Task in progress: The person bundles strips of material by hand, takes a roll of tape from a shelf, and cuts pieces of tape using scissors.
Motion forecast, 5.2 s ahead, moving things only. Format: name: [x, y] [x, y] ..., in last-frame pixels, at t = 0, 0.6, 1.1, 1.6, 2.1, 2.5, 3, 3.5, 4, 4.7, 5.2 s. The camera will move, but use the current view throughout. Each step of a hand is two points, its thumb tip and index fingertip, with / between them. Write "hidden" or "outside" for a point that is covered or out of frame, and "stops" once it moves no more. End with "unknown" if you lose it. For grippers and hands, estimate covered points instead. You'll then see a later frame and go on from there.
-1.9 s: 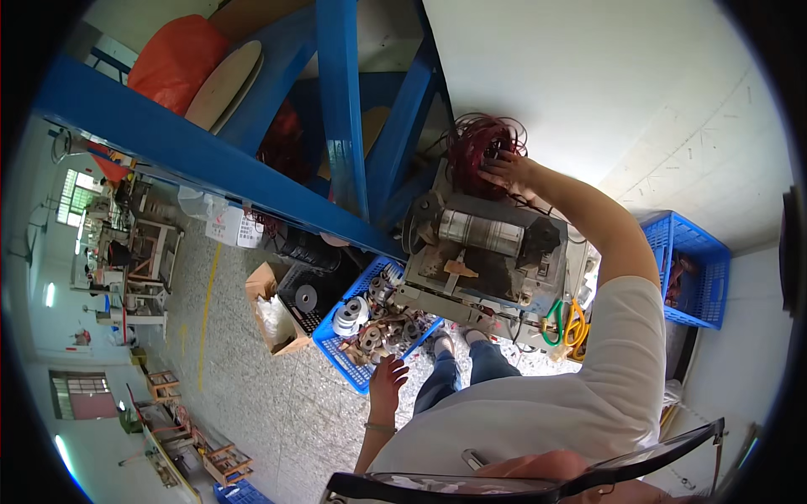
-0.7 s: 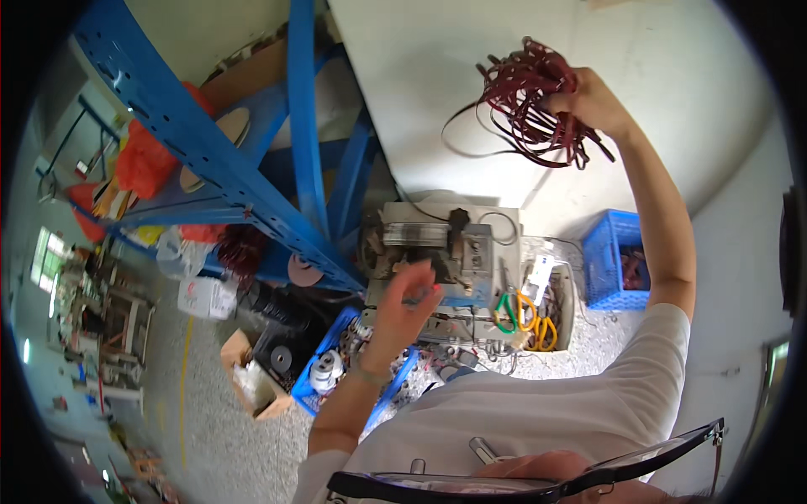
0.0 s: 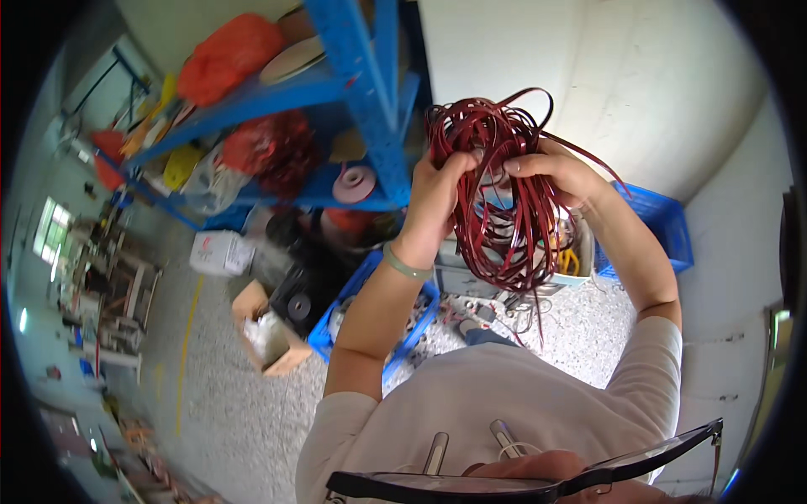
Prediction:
large bundle of dark red strips: [497, 186] [323, 237] [270, 261] [228, 346] [286, 366] [279, 374] [323, 378] [285, 375] [321, 363] [332, 365] [314, 363]
left hand: [471, 158]/[474, 146] [299, 206]/[308, 197] [296, 257]/[271, 231] [243, 351]/[240, 330] [297, 366]/[304, 347] [289, 378]/[295, 363] [333, 399]/[328, 387] [306, 387]/[292, 384] [333, 354]/[319, 341] [337, 386]/[342, 371] [311, 382]/[326, 359]
right hand: [511, 162]/[494, 156] [314, 253]/[299, 237] [233, 247]/[226, 239] [355, 359]/[351, 362] [283, 344]/[274, 340] [334, 344]/[326, 362] [280, 349]/[273, 352] [325, 366]/[331, 361] [301, 348]/[297, 343] [316, 352]/[321, 353] [326, 347]/[319, 342]

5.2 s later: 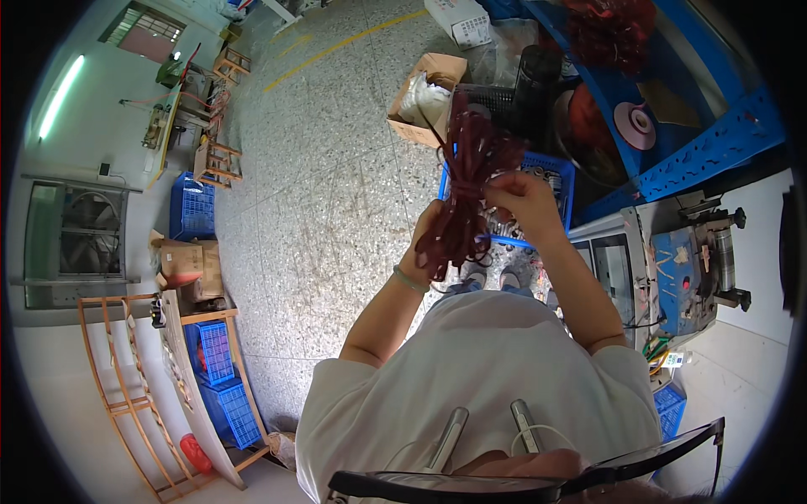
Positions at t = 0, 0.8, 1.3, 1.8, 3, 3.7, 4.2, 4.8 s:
large bundle of dark red strips: [464, 189] [477, 179] [504, 176] [580, 186] [590, 115] [638, 80] [643, 74] [643, 74]
small roll of red-pink tape: [641, 121] [641, 121] [641, 121] [641, 121] [641, 121] [641, 121] [644, 110] [619, 228]
left hand: [441, 198]/[475, 199] [459, 198]/[481, 191] [488, 190]/[509, 185] [562, 183]/[581, 191] [585, 125]/[587, 128] [637, 116]/[634, 105] [644, 105]/[645, 113] [634, 208]/[637, 222]
right hand: [490, 196]/[490, 183] [497, 202]/[491, 185] [524, 184]/[523, 168] [578, 208]/[584, 189] [637, 200]/[632, 191] [569, 274]/[569, 273] [661, 280]/[665, 277] [707, 294]/[711, 291]

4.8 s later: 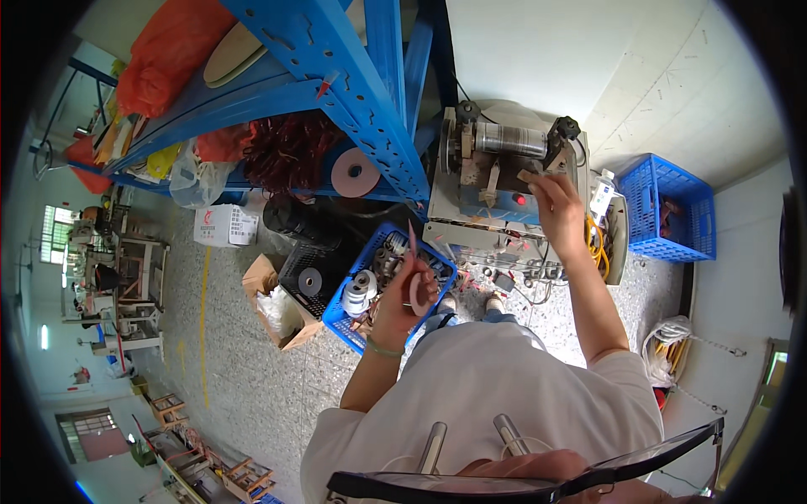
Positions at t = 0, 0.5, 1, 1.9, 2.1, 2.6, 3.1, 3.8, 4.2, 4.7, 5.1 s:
small roll of red-pink tape: [417, 292] [437, 285] [448, 285] [425, 291] [437, 306] [442, 311] [463, 313] [502, 332] [483, 326] [500, 261] [491, 241]
small metal blade: [528, 178] [488, 189] [464, 250] [471, 240] [476, 223] [478, 229] [479, 250] [519, 265] [514, 252] hidden hidden
left hand: [408, 261]/[421, 267] [437, 240]/[444, 232] [460, 239]/[464, 253] [426, 237]/[447, 253] [443, 252]/[459, 262] [456, 259]/[469, 270] [474, 260]/[472, 273] [514, 288]/[521, 286] [501, 288]/[509, 294] [506, 212]/[512, 217] [502, 196]/[484, 194]
right hand: [535, 186]/[535, 178] [494, 197]/[480, 203] [468, 265]/[458, 254] [479, 243]/[468, 251] [485, 238]/[474, 237] [480, 250]/[470, 244] [484, 271]/[476, 263] [525, 261]/[523, 260] [520, 244]/[520, 247] [510, 261]/[491, 265] [496, 245]/[481, 248]

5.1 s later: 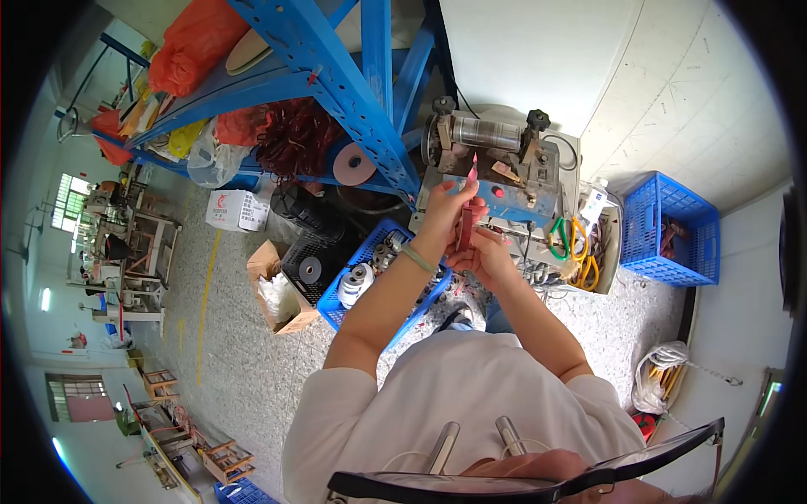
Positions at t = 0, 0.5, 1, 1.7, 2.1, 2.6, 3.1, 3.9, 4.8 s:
small roll of red-pink tape: [464, 228] [466, 215] [459, 215] [466, 213] [466, 216] [462, 214] [460, 205] [463, 197] [454, 174]
left hand: [476, 185]/[464, 185] [480, 171]/[481, 177] [471, 170]/[471, 177] [476, 169]/[476, 176] [476, 173]/[478, 181] [474, 167]/[476, 179] [475, 202]/[468, 195] [471, 197]/[464, 194] [464, 177]/[453, 164]
right hand: [468, 231]/[454, 234] [470, 215]/[461, 218] [465, 215]/[456, 218] [470, 211]/[461, 216] [467, 215]/[459, 217] [468, 209]/[457, 212] [464, 211]/[459, 214] [471, 198]/[466, 202] [487, 180]/[479, 173]

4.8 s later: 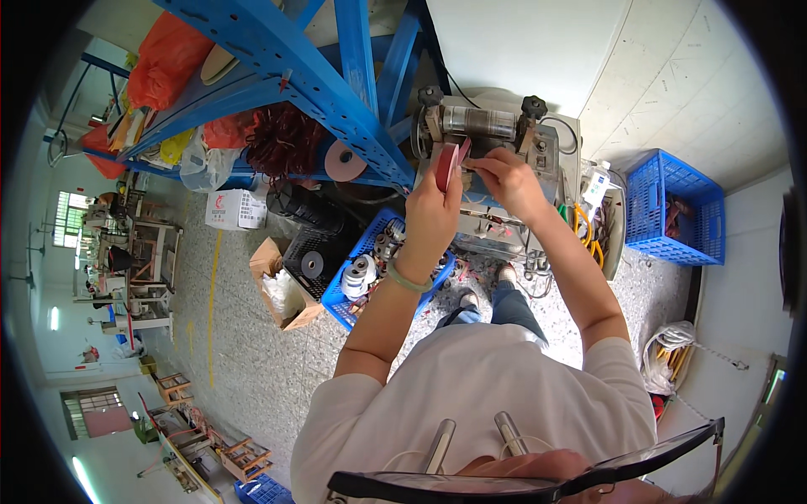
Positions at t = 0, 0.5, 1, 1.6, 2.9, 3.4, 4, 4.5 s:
small roll of red-pink tape: [448, 169] [453, 196] [445, 207] [449, 230] [445, 245] [446, 258] [446, 282] [441, 301]
green-handled scissors: [564, 217] [564, 217] [586, 234] [479, 251] [479, 267] [477, 273] [474, 301] [465, 322]
brown-handled screwdriver: hidden hidden [598, 231] [481, 239] [472, 256] [471, 260] [466, 290] [460, 311]
left hand: [458, 172]/[447, 158] [461, 203]/[455, 187] [452, 217]/[441, 204] [421, 235]/[427, 235] [416, 249]/[421, 251] [415, 252]/[418, 255] [417, 284]/[418, 290] [411, 304]/[414, 309]
right hand: [484, 172]/[476, 165] [575, 200]/[578, 198] [587, 255]/[601, 230] [493, 259]/[481, 231] [488, 274]/[472, 251] [486, 278]/[471, 255] [486, 307]/[472, 289] [476, 326]/[464, 308]

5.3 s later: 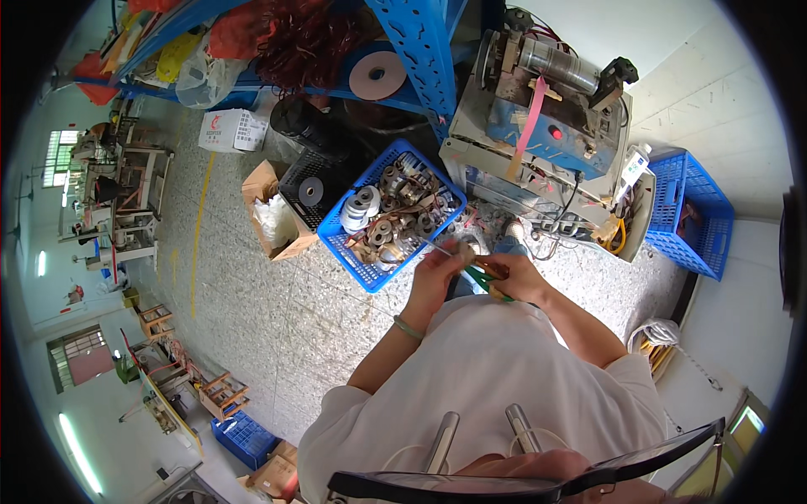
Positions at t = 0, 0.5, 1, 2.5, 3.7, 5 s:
green-handled scissors: [480, 277] [570, 227] [561, 201] [604, 190] [604, 190] hidden
brown-handled screwdriver: [479, 263] [572, 233] hidden hidden hidden hidden
small bundle of dark red strips: hidden hidden hidden [533, 35] [574, 17] [122, 246]
left hand: [456, 256]/[458, 242] [493, 175]/[484, 160] [499, 191]/[498, 185] [386, 247]/[386, 244] [414, 197]/[408, 192] [108, 268]/[78, 216]
right hand: [492, 285]/[480, 257] [563, 242]/[564, 215] [552, 217]/[545, 185] [608, 92]/[606, 82] [582, 22]/[574, 20] [74, 266]/[90, 244]

